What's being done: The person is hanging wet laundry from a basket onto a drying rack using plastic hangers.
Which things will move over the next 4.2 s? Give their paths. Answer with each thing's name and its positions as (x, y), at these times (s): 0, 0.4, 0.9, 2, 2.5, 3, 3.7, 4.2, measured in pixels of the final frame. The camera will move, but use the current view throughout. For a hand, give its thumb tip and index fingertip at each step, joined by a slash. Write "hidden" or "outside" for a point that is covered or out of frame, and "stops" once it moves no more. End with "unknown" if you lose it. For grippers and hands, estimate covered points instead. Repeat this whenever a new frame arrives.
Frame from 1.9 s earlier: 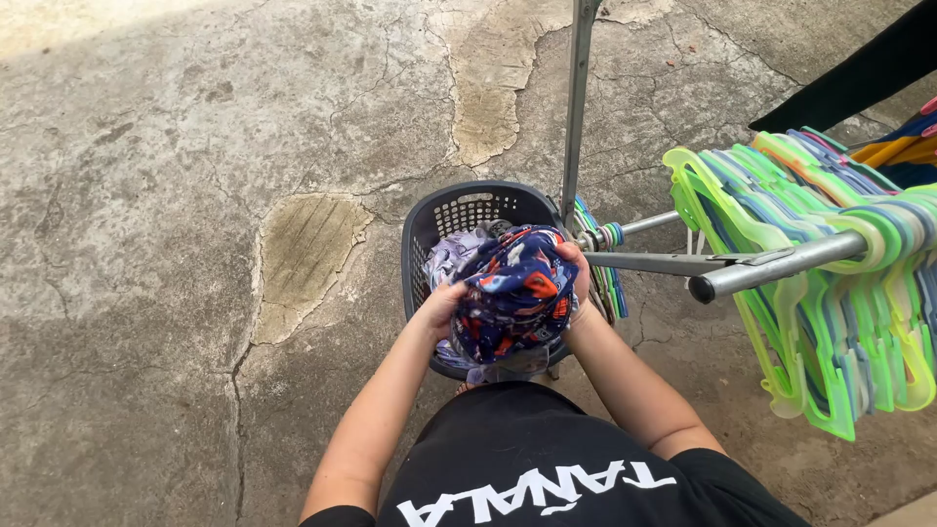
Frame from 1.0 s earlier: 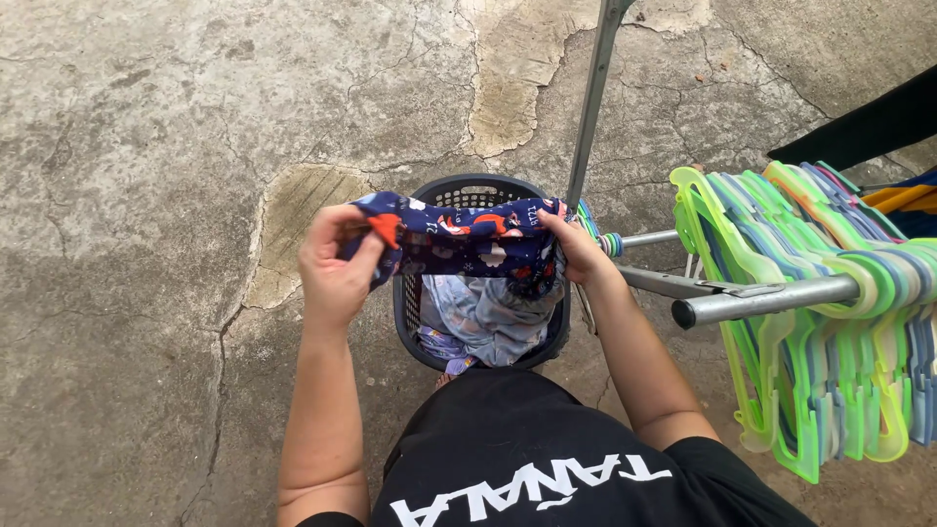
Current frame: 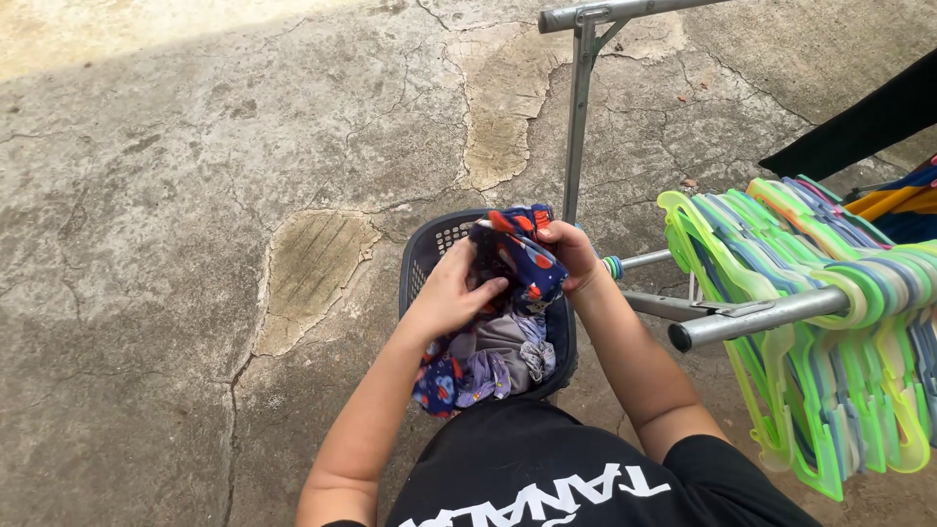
navy patterned pants: (505, 271) (471, 275) (474, 287) (510, 277) (482, 263) (469, 273) (468, 269) (547, 324)
left hand: (496, 277)/(478, 231) (448, 210)/(463, 218) (498, 263)/(511, 260) (486, 276)/(493, 253) (451, 239)/(445, 208) (470, 217)/(475, 197) (456, 221)/(459, 218) (454, 227)/(493, 216)
right hand: (542, 231)/(498, 222) (518, 259)/(506, 245) (488, 307)/(462, 296) (539, 218)/(516, 228) (552, 191)/(511, 198) (511, 241)/(507, 236) (453, 290)/(447, 253) (532, 310)/(521, 288)

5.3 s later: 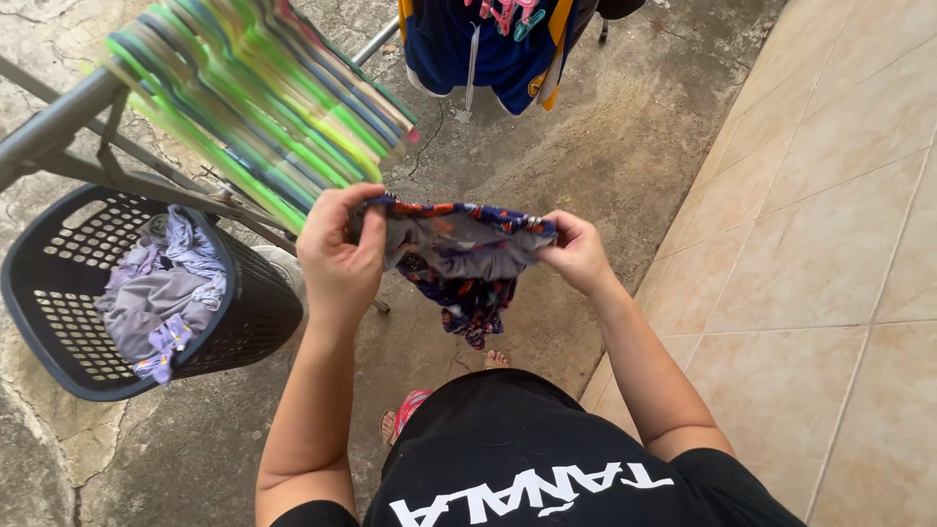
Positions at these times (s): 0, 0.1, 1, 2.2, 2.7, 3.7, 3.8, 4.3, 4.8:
navy patterned pants: (461, 261) (481, 248) (447, 179) (455, 253) (524, 180) (839, 45) (840, 48) (859, 72) (901, 67)
dark green plastic hanger: (366, 81) (366, 81) hidden (323, 76) (519, 21) outside outside outside outside
left hand: (375, 205)/(377, 191) (392, 227)/(392, 209) (389, 158)/(385, 127) (452, 214)/(440, 215) (542, 162)/(548, 148) outside outside outside (814, 31)/outside
right hand: (531, 246)/(533, 234) (556, 209)/(561, 201) (512, 159)/(498, 139) (328, 99)/(322, 101) (562, 141)/(550, 134) (882, 50)/(874, 50) (920, 31)/(910, 28) outside outside

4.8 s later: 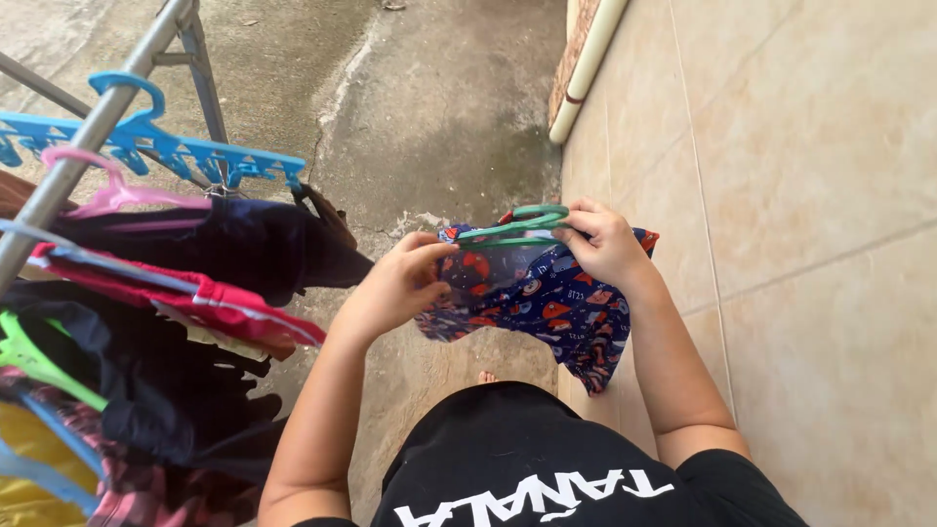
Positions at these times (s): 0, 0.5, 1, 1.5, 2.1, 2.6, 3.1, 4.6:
navy patterned pants: (534, 293) (485, 246) (455, 242) (420, 187) (362, 88) (302, 42) (188, 51) outside
dark green plastic hanger: (515, 230) (492, 207) (471, 179) (410, 123) (333, 19) outside (135, 6) outside
left hand: (444, 292)/(457, 253) (397, 241)/(390, 228) (405, 215)/(395, 204) (382, 186)/(342, 142) (305, 99)/(294, 97) (269, 87)/(258, 90) (165, 90)/(154, 98) outside
right hand: (560, 229)/(556, 222) (594, 211)/(553, 192) (515, 148)/(520, 98) (435, 90)/(428, 88) (379, 41)/(359, 1) (288, 20)/(282, 14) (169, 39)/(160, 36) outside

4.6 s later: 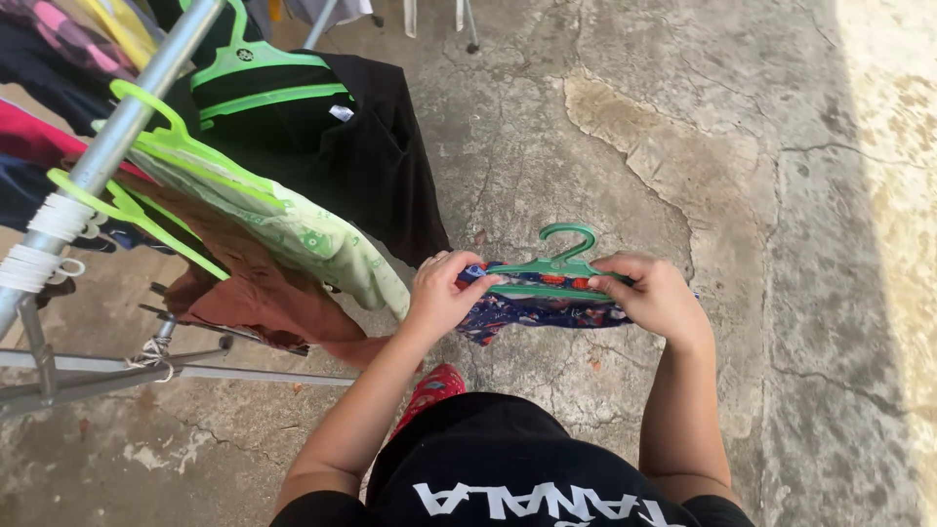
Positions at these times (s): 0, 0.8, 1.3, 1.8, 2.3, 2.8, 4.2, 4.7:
navy patterned pants: (542, 305) (453, 150) (397, 15) (358, 59) (357, 22) stops
dark green plastic hanger: (553, 275) (394, 102) outside outside outside outside hidden hidden
left hand: (497, 280)/(478, 269) (376, 176)/(298, 177) (316, 179)/(255, 170) (314, 199)/(258, 197) (318, 168)/(241, 195) (419, 221)/(359, 258) (151, 323)/(140, 312) (173, 207)/(180, 196)
right hand: (593, 287)/(592, 273) (440, 145)/(417, 138) (342, 113)/(296, 90) (308, 140)/(264, 124) (321, 121)/(275, 90) (445, 199)/(410, 211) (187, 265)/(169, 270) (179, 171)/(162, 166)

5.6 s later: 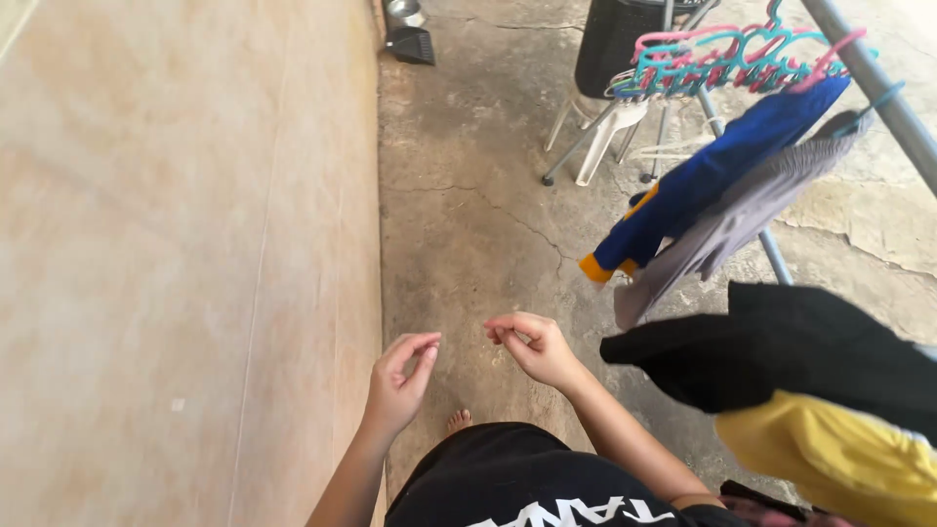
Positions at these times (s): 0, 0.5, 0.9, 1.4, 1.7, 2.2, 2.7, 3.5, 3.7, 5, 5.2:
pale lavender floral garment: hidden hidden (630, 4) (630, 4) (630, 4) (643, 55) (634, 75) outside outside stops
blue and beige plaid pants: hidden hidden hidden hidden hidden hidden hidden hidden hidden (619, 5) outside
left hand: (434, 352)/(441, 338) (443, 161)/(433, 128) (445, 69)/(452, 64) outside/(527, 3) (539, 10)/(547, 15) (583, 33)/(593, 39) (588, 35)/(598, 39) (618, 21)/(634, 21) outside (581, 23)/(624, 14) (590, 34)/(604, 41)
right hand: (503, 328)/(490, 323) (477, 145)/(466, 137) (464, 25)/(456, 18) (535, 1)/outside (562, 22)/(563, 19) (607, 73)/(629, 81) (617, 88)/(620, 100) outside outside outside outside

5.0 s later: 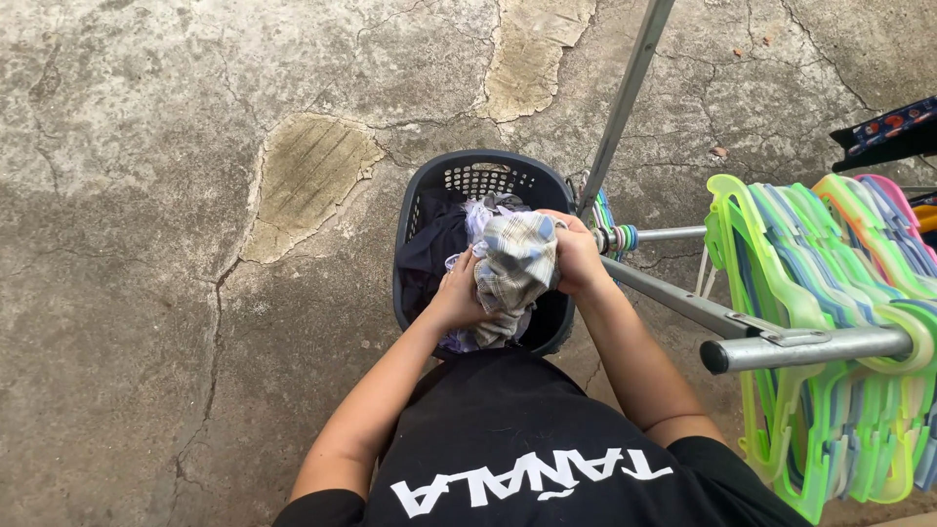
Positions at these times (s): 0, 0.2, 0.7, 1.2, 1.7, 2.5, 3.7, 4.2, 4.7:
pale lavender floral garment: (476, 220) (476, 220) hidden hidden hidden (494, 239) (530, 242) (479, 323) (532, 287)
blue and beige plaid pants: (515, 263) (526, 248) (489, 254) (527, 233) (451, 276) (557, 292) (518, 356) (565, 338) (645, 431)
left hand: (500, 319)/(480, 246) (500, 301)/(501, 278) (464, 249)/(461, 210) (501, 303)/(481, 247) (496, 285)/(481, 238) (457, 169)/(462, 159) (485, 157)/(491, 139) (477, 267)/(514, 219) (603, 394)/(614, 373)
right hand: (536, 231)/(525, 221) (564, 214)/(549, 190) (520, 289)/(518, 233) (551, 207)/(537, 196) (545, 194)/(514, 176) (533, 259)/(533, 223) (648, 356)/(645, 324) (551, 340)/(552, 306) (649, 425)/(662, 384)

